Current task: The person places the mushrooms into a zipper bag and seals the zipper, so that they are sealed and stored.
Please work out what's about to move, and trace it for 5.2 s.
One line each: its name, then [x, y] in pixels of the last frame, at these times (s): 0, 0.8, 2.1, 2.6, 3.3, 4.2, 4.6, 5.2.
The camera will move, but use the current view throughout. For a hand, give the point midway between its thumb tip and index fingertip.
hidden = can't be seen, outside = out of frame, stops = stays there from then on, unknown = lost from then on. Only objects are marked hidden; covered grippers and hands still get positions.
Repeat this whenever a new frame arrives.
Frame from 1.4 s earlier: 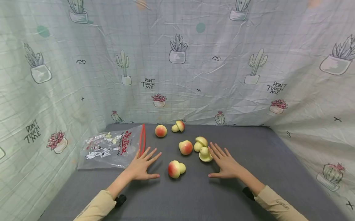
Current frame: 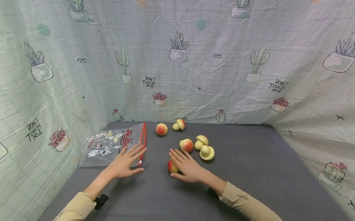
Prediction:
clear printed bag with red zipper: [115, 146] [115, 146] [115, 147] [116, 146] [117, 149] [117, 150] [122, 150] [127, 150]
left hand: [143, 160] [138, 152] [138, 159] [140, 160] [140, 163] [141, 155] [147, 157] [151, 160]

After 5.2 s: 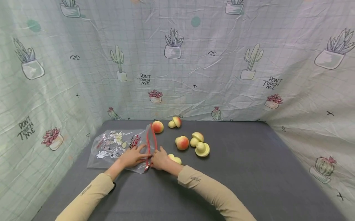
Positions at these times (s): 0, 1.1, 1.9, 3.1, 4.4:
left hand: [147, 158] [146, 155] [141, 159] [141, 163] [144, 167]
right hand: [150, 164] [152, 166] [154, 166] [157, 160] [174, 163]

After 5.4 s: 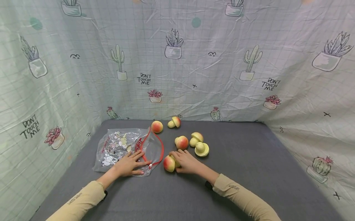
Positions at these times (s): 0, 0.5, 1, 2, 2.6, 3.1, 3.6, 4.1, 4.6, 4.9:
yellow toy mushroom with red-tinted cap: [172, 163] [170, 160] [165, 154] [160, 146] [159, 147] [156, 145] [156, 147] [156, 147] [155, 146] [153, 147]
right hand: [171, 163] [169, 159] [165, 154] [159, 145] [158, 146] [156, 145] [160, 153] stops

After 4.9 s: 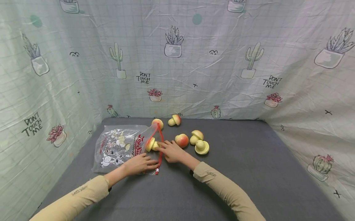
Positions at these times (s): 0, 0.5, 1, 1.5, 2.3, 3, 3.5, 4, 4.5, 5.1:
yellow toy mushroom with red-tinted cap: [153, 145] [151, 144] [148, 142] [147, 141] [145, 141] [143, 140] stops
left hand: [152, 170] [151, 170] [150, 170] [148, 168] [144, 167] stops
right hand: [158, 152] [155, 152] [153, 151] [152, 151] [152, 150] [151, 151] [150, 151] [149, 151] [153, 149] [175, 147]

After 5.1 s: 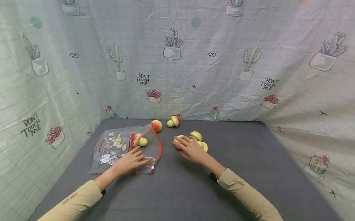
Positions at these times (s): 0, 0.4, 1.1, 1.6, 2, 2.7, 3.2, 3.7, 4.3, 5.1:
right hand: [175, 148] [185, 145] [193, 143] [193, 146] [193, 146] [197, 150] [201, 149] [206, 148] [210, 150] [211, 150]

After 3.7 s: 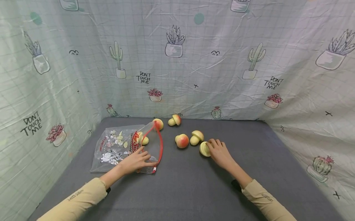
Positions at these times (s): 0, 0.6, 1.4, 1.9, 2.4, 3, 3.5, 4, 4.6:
yellow toy mushroom with red-tinted cap: [206, 149] [210, 149] [211, 149] [210, 149] [208, 149] [202, 149] [195, 150] [190, 149] [181, 150]
right hand: [207, 148] [212, 150] [213, 150] [213, 150] [210, 151] [203, 151] [197, 151] [192, 150] [183, 151]

